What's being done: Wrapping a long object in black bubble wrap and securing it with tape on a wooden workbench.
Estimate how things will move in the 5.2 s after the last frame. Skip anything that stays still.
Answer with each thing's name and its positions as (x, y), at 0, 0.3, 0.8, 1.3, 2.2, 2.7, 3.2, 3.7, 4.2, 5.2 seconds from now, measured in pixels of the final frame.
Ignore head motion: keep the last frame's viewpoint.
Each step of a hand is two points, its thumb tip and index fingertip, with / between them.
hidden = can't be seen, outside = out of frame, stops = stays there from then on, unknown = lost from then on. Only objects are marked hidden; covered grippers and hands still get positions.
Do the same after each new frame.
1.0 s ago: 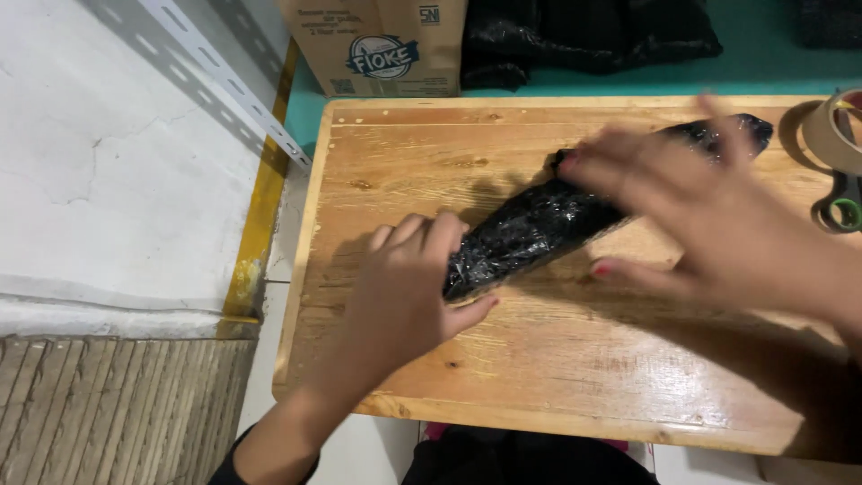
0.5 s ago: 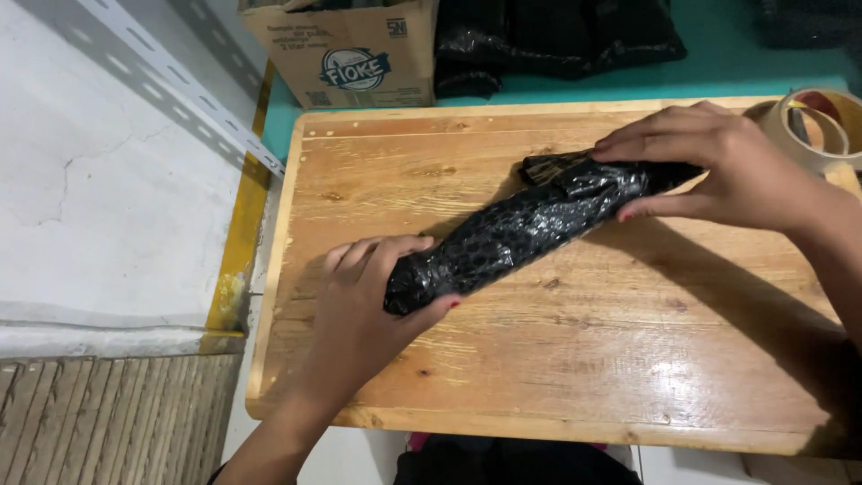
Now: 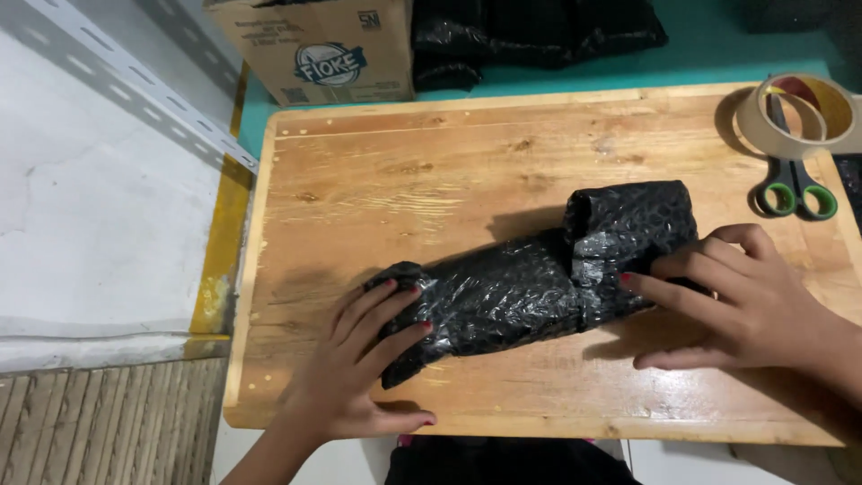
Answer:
long black bubble-wrapped package: (532, 283) (535, 285) (535, 274) (542, 241) (548, 232) (541, 223) (542, 218) (532, 213) (533, 216) (541, 223)
left hand: (441, 417)/(430, 327) (442, 358)/(414, 304) (497, 333)/(486, 328) (444, 207)/(433, 179) (551, 327)/(555, 293) (579, 350)/(575, 277) (578, 353)/(575, 266) (573, 363)/(571, 283) (577, 359)/(573, 273) (578, 358)/(577, 269)
right hand: (639, 363)/(627, 279) (649, 296)/(647, 258) (546, 343)/(542, 311) (657, 222)/(638, 183) (611, 276)/(614, 190) (612, 262)/(597, 222) (613, 261)/(591, 233) (581, 362)/(556, 253) (568, 375)/(578, 234) (598, 332)/(611, 207)

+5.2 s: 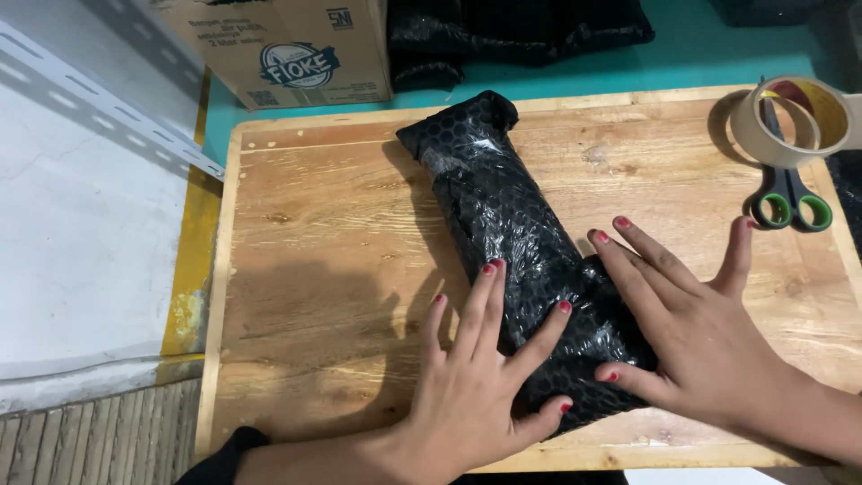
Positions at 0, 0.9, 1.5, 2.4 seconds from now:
long black bubble-wrapped package: (528, 256) (516, 269) (427, 236) (427, 236)
roll of clear tape: (789, 121) (789, 121) (789, 121) (597, 172)
left hand: (570, 398)/(567, 303) outside (581, 449)/(594, 393) (559, 287)/(519, 209)
right hand: (592, 373)/(602, 236) (571, 313)/(564, 223) (605, 181)/(650, 171) (621, 229)/(604, 219)

